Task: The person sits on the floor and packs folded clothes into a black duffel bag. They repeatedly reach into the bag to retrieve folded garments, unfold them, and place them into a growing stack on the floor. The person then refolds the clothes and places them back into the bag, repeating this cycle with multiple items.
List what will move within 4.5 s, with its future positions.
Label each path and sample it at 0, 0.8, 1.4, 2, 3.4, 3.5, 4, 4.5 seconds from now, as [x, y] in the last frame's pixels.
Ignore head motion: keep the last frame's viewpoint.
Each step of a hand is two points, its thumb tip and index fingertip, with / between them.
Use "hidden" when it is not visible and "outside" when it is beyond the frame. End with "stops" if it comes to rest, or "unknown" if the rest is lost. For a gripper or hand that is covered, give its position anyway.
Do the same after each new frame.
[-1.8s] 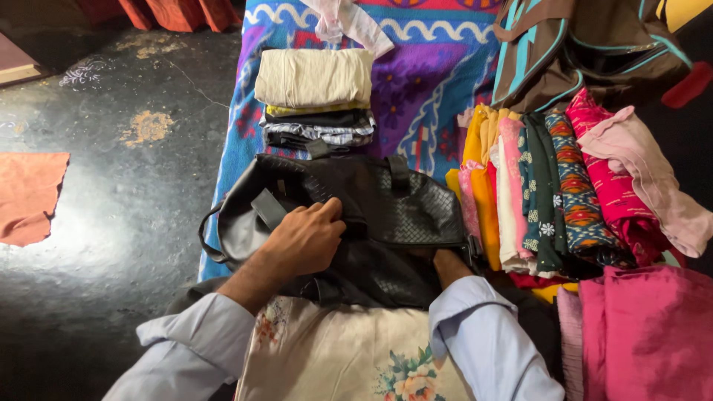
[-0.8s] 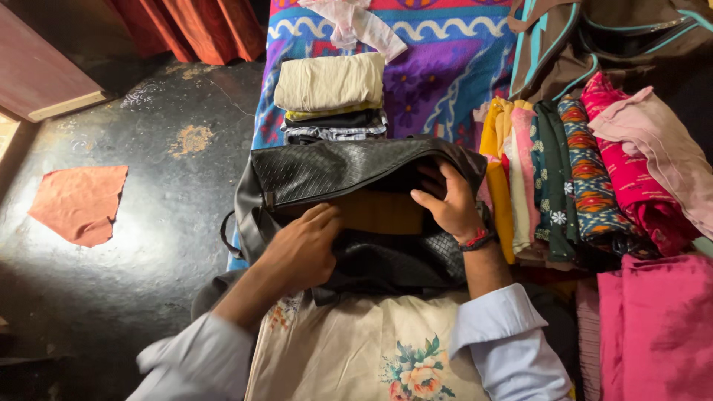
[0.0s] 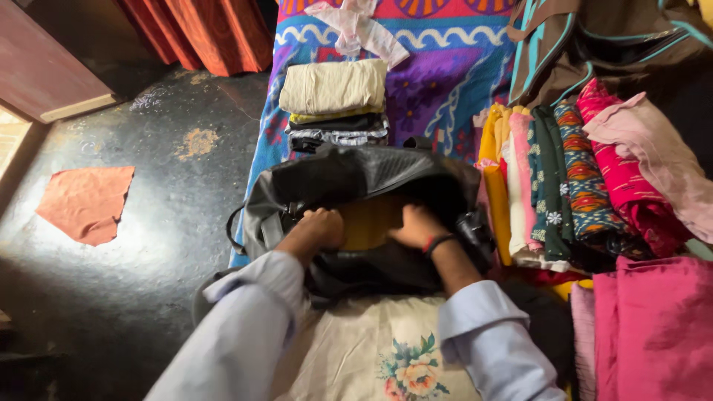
black leather duffel bag: [362, 223] [345, 233] [356, 231] [359, 240] [355, 235] [354, 238] [354, 234] [349, 251]
cream floral folded cloth: [373, 354] [373, 354] [373, 354] [364, 374] [383, 367] stops
left hand: [339, 230]/[334, 226] [301, 251]/[295, 251] [303, 239]/[310, 174] [314, 257]/[322, 203] [331, 278]/[326, 241] [332, 280]/[326, 244] [329, 278]/[325, 241] [288, 343]/[270, 312]
right hand: [386, 236]/[407, 215] [392, 237]/[406, 239] [420, 302]/[443, 291] [444, 383]/[480, 333] [658, 195]/[684, 194] [659, 199]/[688, 202] outside [465, 370]/[491, 330]

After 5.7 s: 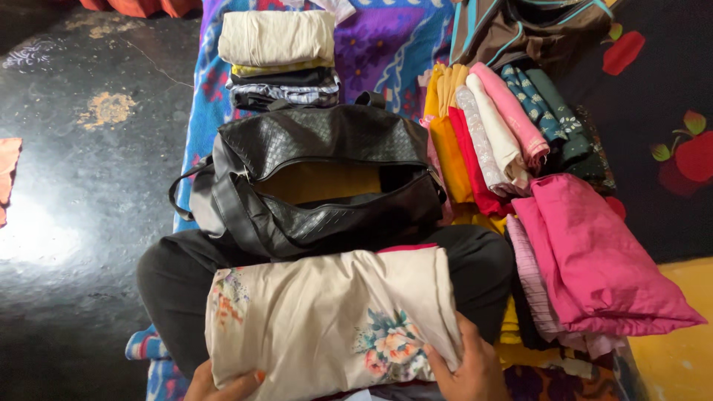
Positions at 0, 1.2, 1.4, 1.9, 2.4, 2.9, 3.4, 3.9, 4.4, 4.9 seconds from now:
cream floral folded cloth: [332, 323] [375, 329] [353, 334] [340, 334] [328, 328] [330, 328] [340, 330] [348, 309] [316, 242] [411, 192]
left hand: [256, 373]/[253, 347] [288, 359]/[278, 304] [271, 372]/[259, 325] [267, 373]/[243, 330] [255, 372]/[216, 333] [243, 342]/[190, 291] [304, 321]/[323, 285] [295, 342]/[328, 306] [285, 262]/[278, 215] [344, 288]/[345, 264]
right hand: [430, 347]/[452, 307] [434, 334]/[455, 296] [389, 312]/[384, 263] [368, 311]/[351, 274] [351, 304]/[336, 276] [357, 297]/[343, 265] [382, 306]/[356, 275] [406, 236]/[384, 204] [418, 229]/[352, 207] [467, 223]/[436, 140]

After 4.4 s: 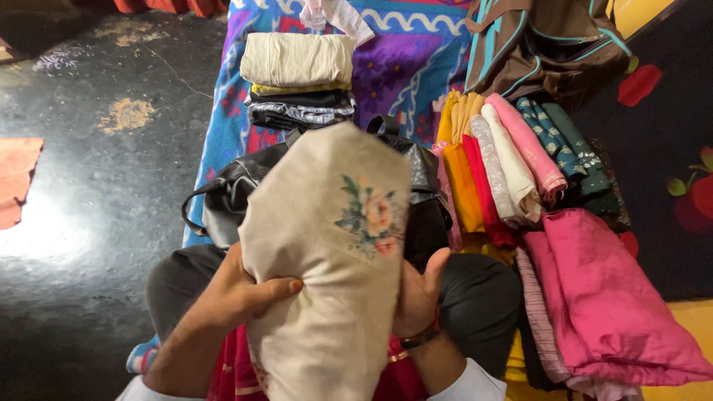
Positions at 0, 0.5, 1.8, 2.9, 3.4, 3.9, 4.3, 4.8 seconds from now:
black leather duffel bag: [251, 192] [251, 192] [330, 203] [331, 210] stops
cream floral folded cloth: [329, 262] [426, 219] [323, 189] [361, 216] [349, 212] [344, 217] [344, 217] [334, 218]
left hand: [297, 281]/[292, 233] [354, 311]/[356, 285] [278, 200]/[287, 162] [298, 240]/[311, 202] [308, 213]/[310, 196] [294, 240]/[293, 226] [297, 230]/[296, 219] [286, 214]/[281, 206]
right hand: [433, 257]/[367, 229] [484, 255]/[457, 171] [369, 191]/[352, 176] [432, 220]/[431, 219] [374, 207]/[389, 199] [368, 200]/[370, 197] [371, 206]/[372, 206] [388, 205]/[396, 198]

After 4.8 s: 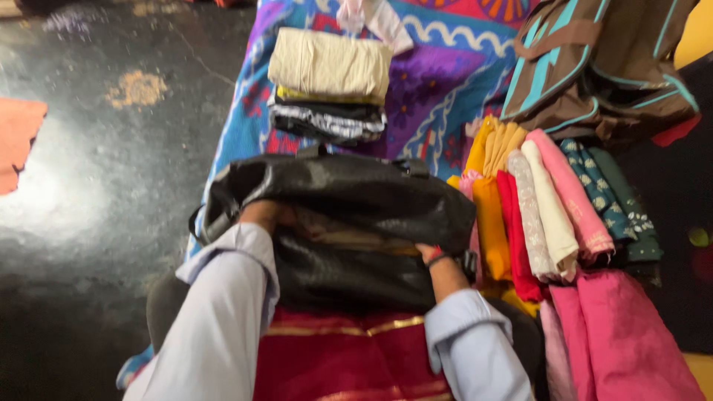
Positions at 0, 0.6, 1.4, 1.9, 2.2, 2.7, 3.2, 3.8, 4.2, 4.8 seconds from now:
red cloth with gold stripes: [345, 359] [345, 359] [345, 359] [345, 359] [347, 372] [338, 376] [466, 257] [364, 264] [354, 261] [359, 265]
left hand: [290, 230]/[286, 219] [285, 232]/[278, 222] [281, 244]/[268, 236] [268, 337]/[223, 303] [281, 397]/[240, 372] outside/[254, 359] [360, 252]/[366, 210] [302, 241]/[301, 176] [290, 263]/[307, 204] [317, 239]/[282, 178]
right hand: [398, 224]/[406, 216] [377, 232]/[382, 216] [405, 262]/[423, 257] [434, 364]/[467, 335] [407, 354]/[438, 302] [420, 379]/[453, 322] [545, 304]/[596, 260] [417, 270]/[415, 242] [401, 264]/[413, 231] [317, 318]/[335, 261]

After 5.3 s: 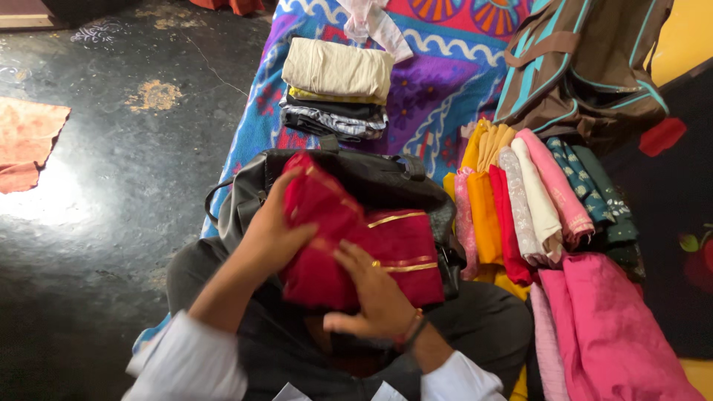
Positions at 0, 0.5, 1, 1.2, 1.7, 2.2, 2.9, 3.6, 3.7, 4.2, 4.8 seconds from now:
black leather duffel bag: [351, 206] [351, 206] [351, 206] [351, 206] [351, 206] [331, 217] [338, 229] [341, 212] [342, 215] [350, 215] [340, 215]
red cloth with gold stripes: [356, 243] [295, 328] [295, 329] [297, 331] [302, 346] [440, 307] [590, 287] [347, 216] [352, 219] [369, 216] [354, 217]
left hand: [314, 229]/[296, 170] [244, 385]/[200, 346] [235, 366]/[196, 328] [234, 366]/[198, 328] [236, 373]/[214, 305] [316, 218]/[320, 209] [335, 215]/[349, 196] [337, 156]/[341, 141] [327, 168]/[335, 155] [343, 150]/[366, 126] [342, 173]/[344, 168]
right hand: [329, 323]/[339, 255] [318, 276]/[293, 239] [318, 294]/[299, 261] [322, 298]/[307, 277] [360, 362]/[317, 335] [502, 385]/[489, 332] [605, 344]/[615, 325] [335, 246]/[325, 231] [344, 242]/[337, 232] [316, 222]/[307, 197] [371, 215]/[396, 202]

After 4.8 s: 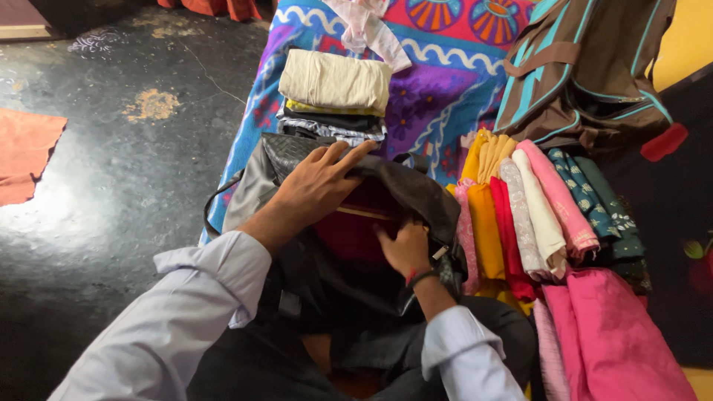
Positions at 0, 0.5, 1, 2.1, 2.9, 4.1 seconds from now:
black leather duffel bag: [345, 228] [337, 225] [338, 222] [328, 181] [328, 196] [321, 208]
red cloth with gold stripes: [359, 228] [357, 230] [356, 226] [333, 155] hidden [321, 202]
left hand: [347, 189]/[349, 183] [349, 273]/[335, 260] [353, 290]/[341, 260] [278, 196]/[233, 103] [392, 214]/[384, 216] [395, 228]/[395, 211]
right hand: [376, 227]/[401, 213] [398, 202]/[402, 192] [382, 206]/[388, 195] [416, 216]/[433, 206] [407, 220]/[423, 210] [414, 229]/[422, 207]

